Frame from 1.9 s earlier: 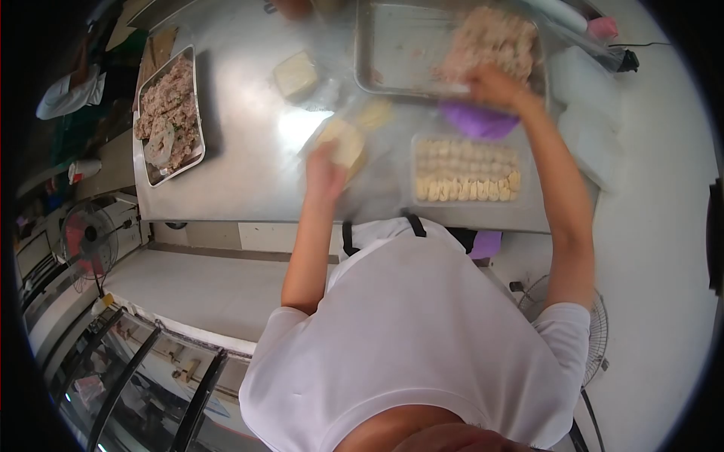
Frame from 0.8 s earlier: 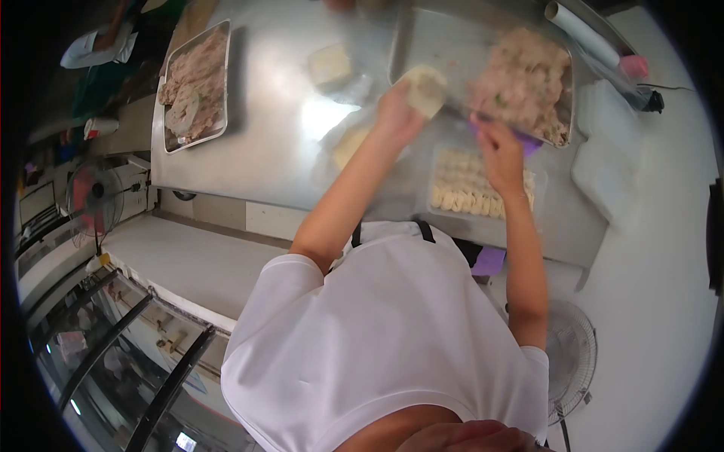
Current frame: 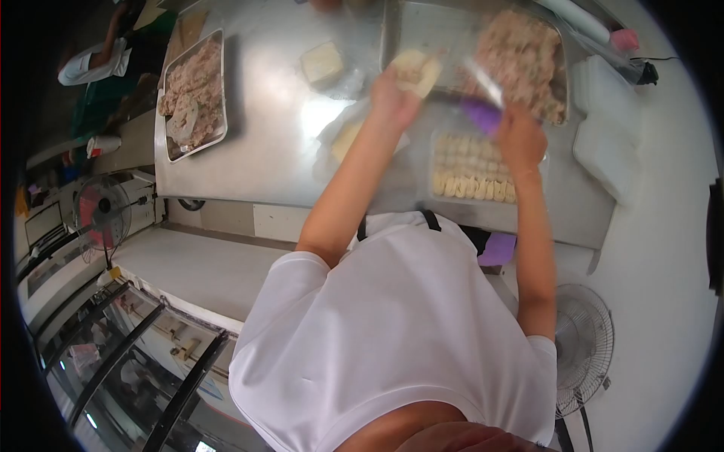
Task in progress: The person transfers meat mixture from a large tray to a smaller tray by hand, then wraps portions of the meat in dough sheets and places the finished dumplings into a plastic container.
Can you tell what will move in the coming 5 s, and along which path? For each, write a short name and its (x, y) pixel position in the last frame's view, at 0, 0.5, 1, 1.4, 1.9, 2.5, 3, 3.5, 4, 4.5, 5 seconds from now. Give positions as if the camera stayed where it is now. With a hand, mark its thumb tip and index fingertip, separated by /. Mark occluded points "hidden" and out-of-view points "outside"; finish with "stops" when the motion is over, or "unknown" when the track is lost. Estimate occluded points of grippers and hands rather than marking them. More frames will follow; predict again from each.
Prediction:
flat metal spreading knife: (485, 84) (473, 94) (482, 96) (465, 91) (464, 89) (482, 109) (579, 216) (565, 235) (566, 243) (561, 193) (502, 126)
yellow dumpling wrapper: (415, 72) (429, 83) (426, 81) (435, 73) (425, 79) (390, 53) (501, 153) (529, 178) (523, 180) hidden hidden
left hand: (394, 63)/(414, 53) (413, 71)/(428, 64) (414, 68)/(427, 60) (412, 64)/(439, 57) (432, 88)/(434, 67) (353, 27)/(377, 47) (512, 157)/(508, 158) (530, 187)/(530, 167) (519, 186)/(531, 179) (361, 130)/(373, 122) (368, 150)/(358, 149)
right hand: (510, 113)/(503, 97) (504, 123)/(493, 107) (514, 120)/(508, 107) (506, 127)/(499, 110) (516, 115)/(500, 99) (499, 131)/(501, 118) (566, 238)/(575, 232) (548, 257)/(556, 253) (549, 264)/(558, 259) (546, 216)/(555, 209) (511, 163)/(515, 148)

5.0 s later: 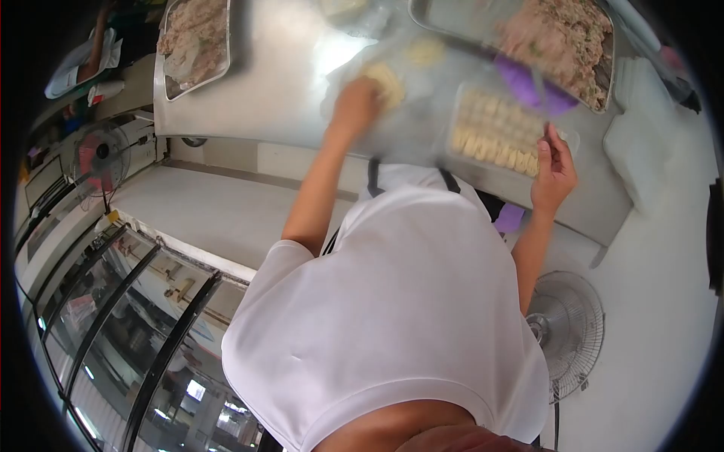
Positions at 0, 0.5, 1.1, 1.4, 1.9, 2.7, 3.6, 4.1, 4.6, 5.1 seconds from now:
flat metal spreading knife: (542, 97) (558, 47) (515, 37) (494, 25) (514, 49) (527, 47) (499, 47) (490, 32) (486, 37) (512, 69)
yellow dumpling wrapper: (382, 87) (341, 53) (393, 53) (412, 32) (446, 23) (465, 22) (486, 28) (449, 23) (451, 22) (460, 55)
left hand: (384, 93)/(374, 92) (344, 44)/(341, 38) (376, 46)/(384, 41) (392, 23)/(409, 15) (424, 6)/(445, 3) (449, 5)/(470, 3) (462, 1)/(492, 9) outside (452, 46)/(465, 4) (460, 60)/(463, 48)
right hand: (544, 139)/(551, 124) (569, 70)/(564, 59) (536, 45)/(525, 38) (527, 46)/(517, 36) (530, 77)/(528, 57) (536, 78)/(536, 63) (545, 87)/(540, 70) (543, 72)/(536, 51) (547, 84)/(544, 56) (549, 112)/(548, 89)

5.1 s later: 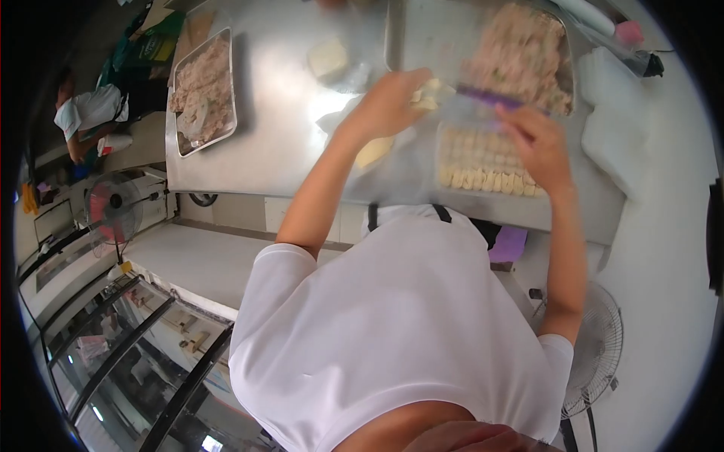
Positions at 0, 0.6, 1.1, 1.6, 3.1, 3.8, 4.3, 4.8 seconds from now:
flat metal spreading knife: (469, 96) (526, 161) (563, 210) (559, 232) (545, 164) (495, 154) (448, 152) (395, 155)
yellow dumpling wrapper: (428, 95) (412, 60) (490, 95) (511, 162) hidden hidden hidden hidden
yellow dumpling wrapper: hidden hidden hidden hidden (366, 135) (366, 135) (369, 135) (343, 136)
left hand: (429, 99)/(430, 88) (389, 27)/(408, 49) (488, 57)/(491, 87) (521, 169)/(516, 160) (379, 144)/(374, 142) (377, 144)/(373, 144) (369, 138)/(364, 139) (325, 125)/(330, 124)
right hand: (508, 125)/(503, 104) (535, 192)/(538, 178) (556, 241)/(562, 230) (549, 260)/(557, 251) (544, 187)/(546, 175) (508, 183)/(510, 170) (476, 182)/(472, 164) (428, 169)/(412, 156)

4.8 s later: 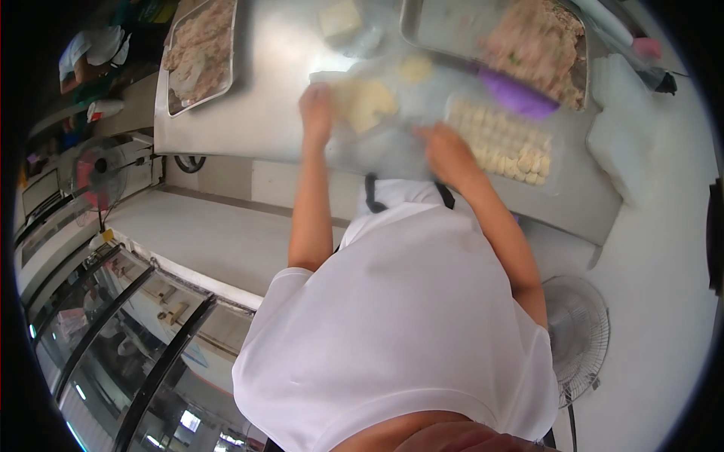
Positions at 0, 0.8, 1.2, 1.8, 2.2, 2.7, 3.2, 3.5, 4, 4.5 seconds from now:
flat metal spreading knife: (400, 123) (537, 64) (530, 61) (485, 48) (496, 59) (471, 53) (474, 66) (531, 86) (552, 127) (591, 201)
yellow dumpling wrapper: (346, 99) (352, 80) (366, 78) (431, 51) (445, 43) (453, 39) (441, 53) (447, 57) (437, 44) (503, 121)
left hand: (328, 86)/(333, 86) (344, 75)/(351, 61) (348, 65)/(366, 56) (411, 34)/(431, 30) (421, 23)/(443, 22) (425, 15)/(456, 18) (451, 66)/(451, 46) (460, 64)/(459, 63) (404, 6)/(420, 37) (515, 128)/(512, 129)
right hand: (434, 141)/(418, 126) (561, 76)/(554, 72) (557, 68)/(551, 66) (515, 73)/(507, 64) (530, 101)/(523, 86) (510, 94)/(501, 76) (522, 111)/(509, 86) (565, 123)/(560, 103) (564, 174)/(566, 161) (582, 231)/(589, 222)

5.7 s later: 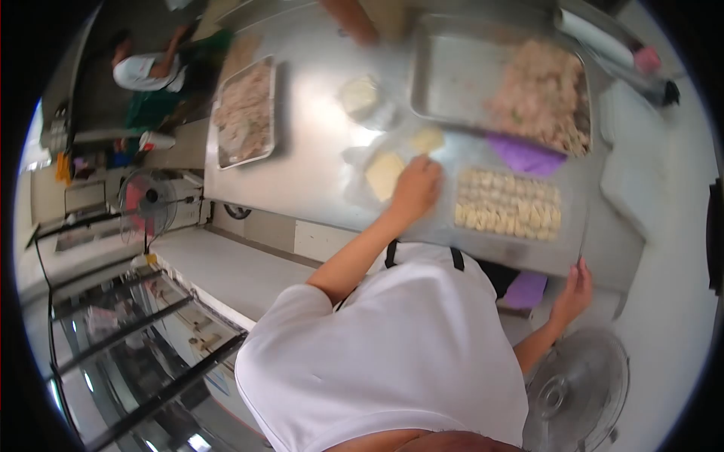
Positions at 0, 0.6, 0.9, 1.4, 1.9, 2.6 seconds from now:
flat metal spreading knife: (584, 237) (566, 197) (556, 195) (535, 183) (545, 129) (503, 111)
yellow dumpling wrapper: (386, 175) (386, 175) (386, 175) (387, 175) (352, 157) (360, 158)
left hand: (439, 181)/(439, 167) (395, 182)/(387, 176) (399, 180)/(394, 173) (397, 182)/(392, 179) (344, 144)/(348, 139) (355, 152)/(365, 141)
right hand: (576, 267)/(582, 257) (565, 229)/(570, 217) (557, 228)/(561, 214) (540, 218)/(545, 204) (553, 159)/(550, 146) (525, 118)/(522, 118)

